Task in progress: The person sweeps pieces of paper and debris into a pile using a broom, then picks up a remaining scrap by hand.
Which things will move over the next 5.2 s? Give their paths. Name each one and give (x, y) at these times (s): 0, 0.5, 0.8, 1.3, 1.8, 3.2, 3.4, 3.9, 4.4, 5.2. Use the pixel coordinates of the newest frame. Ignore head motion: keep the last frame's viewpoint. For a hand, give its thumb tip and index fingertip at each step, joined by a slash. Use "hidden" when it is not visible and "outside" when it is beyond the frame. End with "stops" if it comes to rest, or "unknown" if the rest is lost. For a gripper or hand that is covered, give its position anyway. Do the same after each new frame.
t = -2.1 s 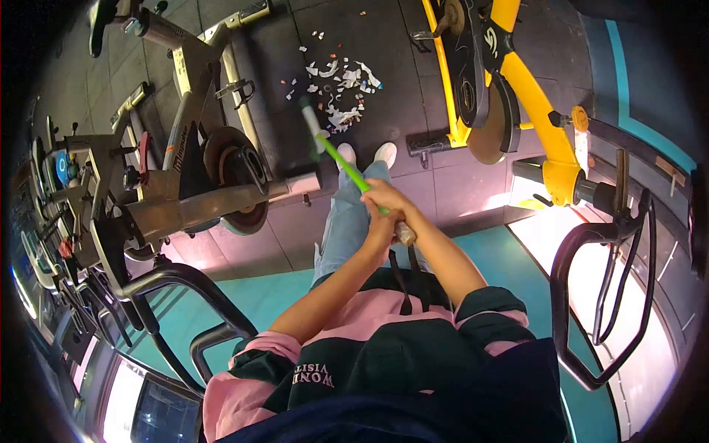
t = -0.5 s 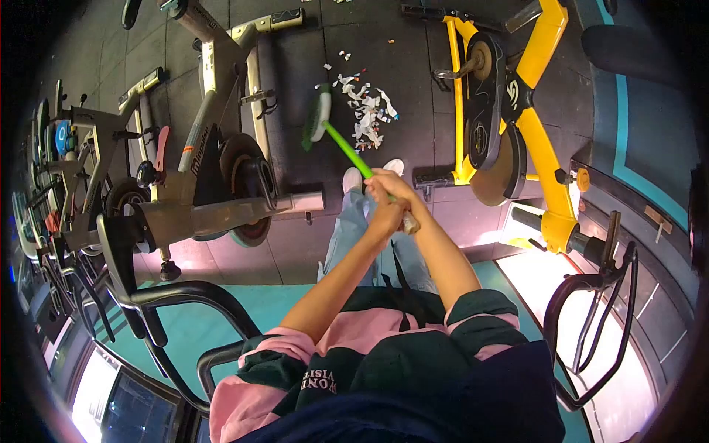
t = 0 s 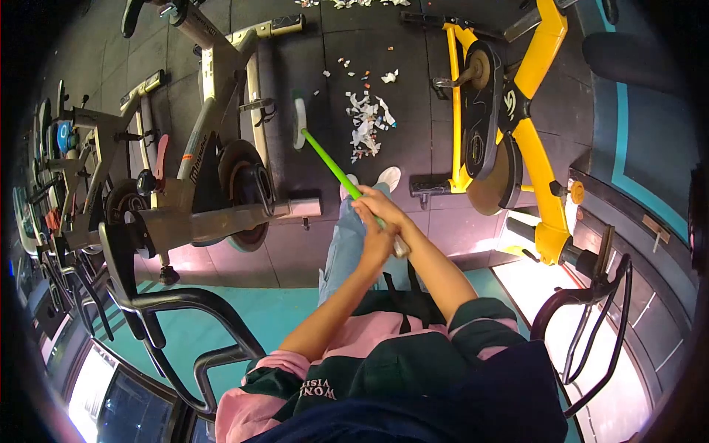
green-handled broom: (335, 168) (360, 137) (357, 195) (382, 155) (383, 181) (349, 149) (346, 117) (345, 83) (337, 63) (374, 75)
pile of paper scraps: (367, 120) (367, 120) (367, 120) (379, 110) (376, 102) stops
left hand: (395, 226)/(360, 206) (411, 214)/(378, 190) (429, 265)/(392, 241) (437, 244)/(403, 219) (433, 248)/(400, 225) (416, 203)/(376, 186) (405, 161)/(367, 149) (418, 171)/(373, 144) (379, 115)/(347, 101) (418, 175)/(375, 142)
right hand: (354, 202)/(351, 193) (376, 181)/(378, 162) (388, 242)/(383, 225) (404, 211)/(404, 191) (396, 222)/(393, 209) (366, 184)/(362, 175) (359, 149)/(360, 152) (371, 141)/(371, 124) (348, 105)/(350, 99) (376, 136)/(383, 120)

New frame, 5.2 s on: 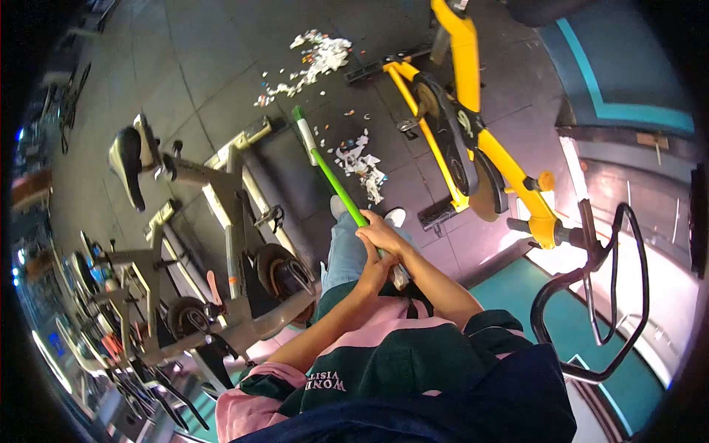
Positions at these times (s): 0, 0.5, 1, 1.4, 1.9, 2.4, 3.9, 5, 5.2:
green-handled broom: (338, 187) (409, 193) (412, 217) (412, 238) (400, 257) (359, 210) (344, 181) (350, 189) (342, 201)
pile of paper scraps: (361, 166) (361, 166) (361, 166) (361, 166) (361, 166) (361, 162) (324, 124) stops
left hand: (394, 254)/(359, 238) (428, 265)/(421, 256) (391, 280)/(389, 271) (378, 285)/(379, 251) (358, 300)/(368, 266) (318, 250)/(330, 235) (285, 248)/(299, 217) (288, 249)/(302, 215) (295, 244)/(307, 230)
right hand: (359, 230)/(361, 212) (401, 228)/(405, 227) (387, 246)/(389, 245) (377, 251)/(377, 253) (365, 264)/(365, 267) (328, 222)/(335, 223) (303, 210)/(318, 209) (308, 216)/(324, 216) (311, 220)/(322, 221)

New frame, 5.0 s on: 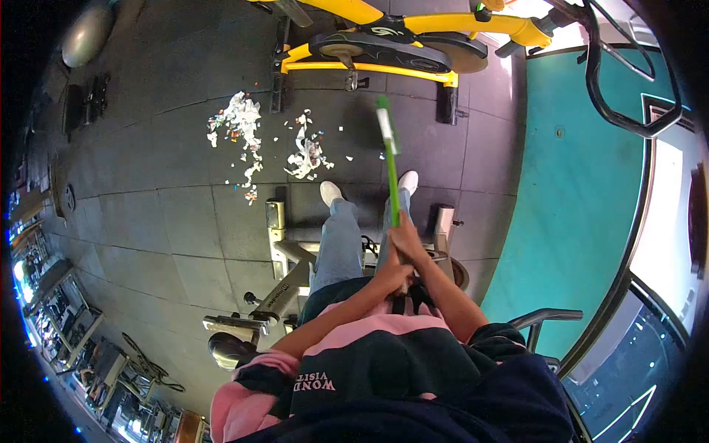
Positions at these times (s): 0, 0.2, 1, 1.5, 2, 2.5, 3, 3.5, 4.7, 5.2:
green-handled broom: (392, 177) (395, 188) (379, 161) (347, 174) (403, 141) (329, 156) (315, 131) (320, 134) (268, 188) (316, 204)
pile of paper scraps: (307, 154) (307, 154) (307, 154) (307, 154) (307, 154) (307, 154) (307, 154) (307, 154) (250, 169) (213, 166)
left hand: (410, 267)/(388, 234) (408, 256)/(401, 236) (393, 229)/(382, 206) (403, 248)/(379, 229) (403, 196)/(397, 180) (364, 239)/(352, 222) (342, 207)/(344, 191) (351, 215)/(351, 210) (307, 260)/(291, 244) (327, 276)/(313, 250)
right hand: (392, 228)/(399, 213) (393, 224)/(399, 215) (379, 197)/(385, 185) (371, 221)/(370, 200) (396, 171)/(404, 166) (346, 211)/(350, 185) (328, 169)/(331, 153) (337, 184)/(339, 163) (288, 234)/(289, 220) (317, 243)/(322, 233)

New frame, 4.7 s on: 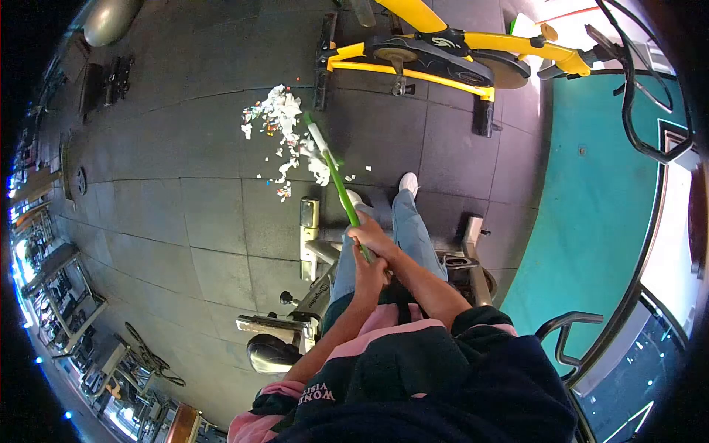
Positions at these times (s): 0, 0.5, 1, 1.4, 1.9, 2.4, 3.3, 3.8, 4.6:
green-handled broom: (338, 183) (382, 204) (342, 193) (392, 193) (335, 207) (338, 206) (330, 214) (357, 215) (317, 209)
pile of paper scraps: (314, 162) (294, 152) (294, 152) (294, 152) (289, 147) (284, 143) stops
left hand: (385, 259)/(361, 242) (396, 276)/(378, 250) (377, 293)/(351, 262) (402, 266)/(381, 238) (378, 301)/(352, 270) (367, 281)/(344, 258) (356, 289)/(333, 266) (360, 299)/(345, 269) (354, 307)/(328, 275)
right hand: (352, 233)/(351, 218) (376, 243)/(380, 234) (349, 251)/(353, 234) (385, 232)/(391, 220) (347, 259)/(351, 236) (342, 250)/(347, 237) (337, 255)/(343, 241) (351, 259)/(361, 242) (329, 264)/(338, 240)

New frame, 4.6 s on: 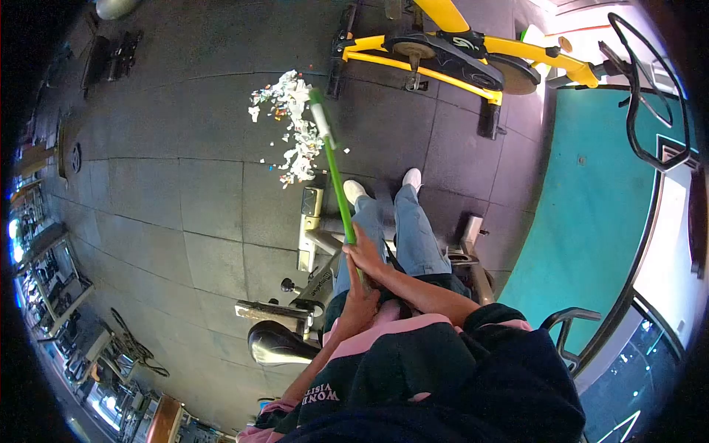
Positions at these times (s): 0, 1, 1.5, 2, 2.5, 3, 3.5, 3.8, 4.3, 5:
green-handled broom: (338, 187) (337, 196) (303, 170) (314, 177) (311, 158) (300, 135) (278, 196) (274, 145) (293, 157) (299, 146)
pile of paper scraps: (296, 125) (296, 125) (283, 121) (282, 118) (282, 118) (282, 118) (282, 118) (268, 109) (244, 98) (244, 98)
left hand: (374, 291)/(349, 256) (351, 291)/(335, 257) (342, 277)/(320, 239) (341, 252)/(321, 220) (349, 253)/(325, 216) (384, 218)/(336, 192) (338, 190)/(307, 198) (333, 139)/(302, 150) (380, 142)/(344, 155) (396, 120)/(352, 136)
right hand: (344, 247)/(353, 223) (334, 247)/(339, 229) (311, 230)/(316, 208) (319, 218)/(323, 211) (323, 214)/(326, 200) (343, 193)/(341, 167) (300, 201)/(306, 203) (302, 151)/(306, 151) (330, 158)/(326, 160) (347, 145)/(337, 144)

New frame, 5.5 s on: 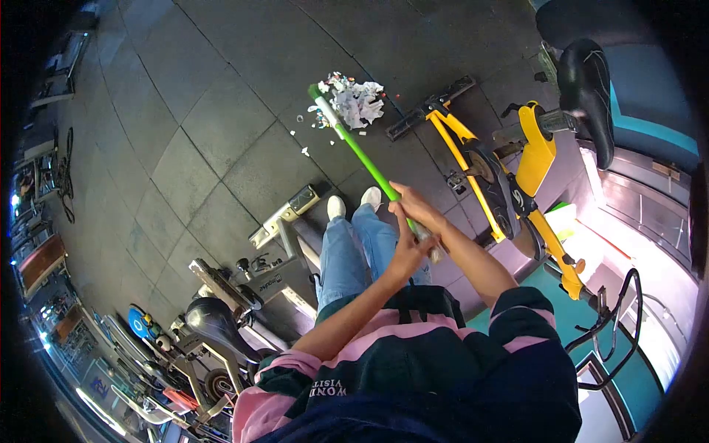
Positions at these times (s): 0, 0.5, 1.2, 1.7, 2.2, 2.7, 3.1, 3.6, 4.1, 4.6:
green-handled broom: (367, 162) (311, 193) (287, 180) (317, 156) (272, 147) (321, 121) (314, 147) (315, 149) (361, 100) (363, 94)
left hand: (433, 235)/(394, 206) (366, 225)/(335, 210) (355, 230)/(322, 207) (372, 213)/(340, 182) (328, 187)/(301, 167) (401, 195)/(362, 165) (374, 175)/(341, 166) (401, 197)/(356, 177) (420, 164)/(385, 141) (421, 148)/(382, 133)
right hand: (392, 202)/(391, 189) (328, 215)/(330, 216) (311, 209)/(312, 208) (338, 186)/(343, 188) (293, 170)/(297, 171) (351, 163)/(348, 157) (337, 174)/(337, 174) (350, 188)/(349, 185) (380, 142)/(379, 139) (380, 128)/(376, 140)

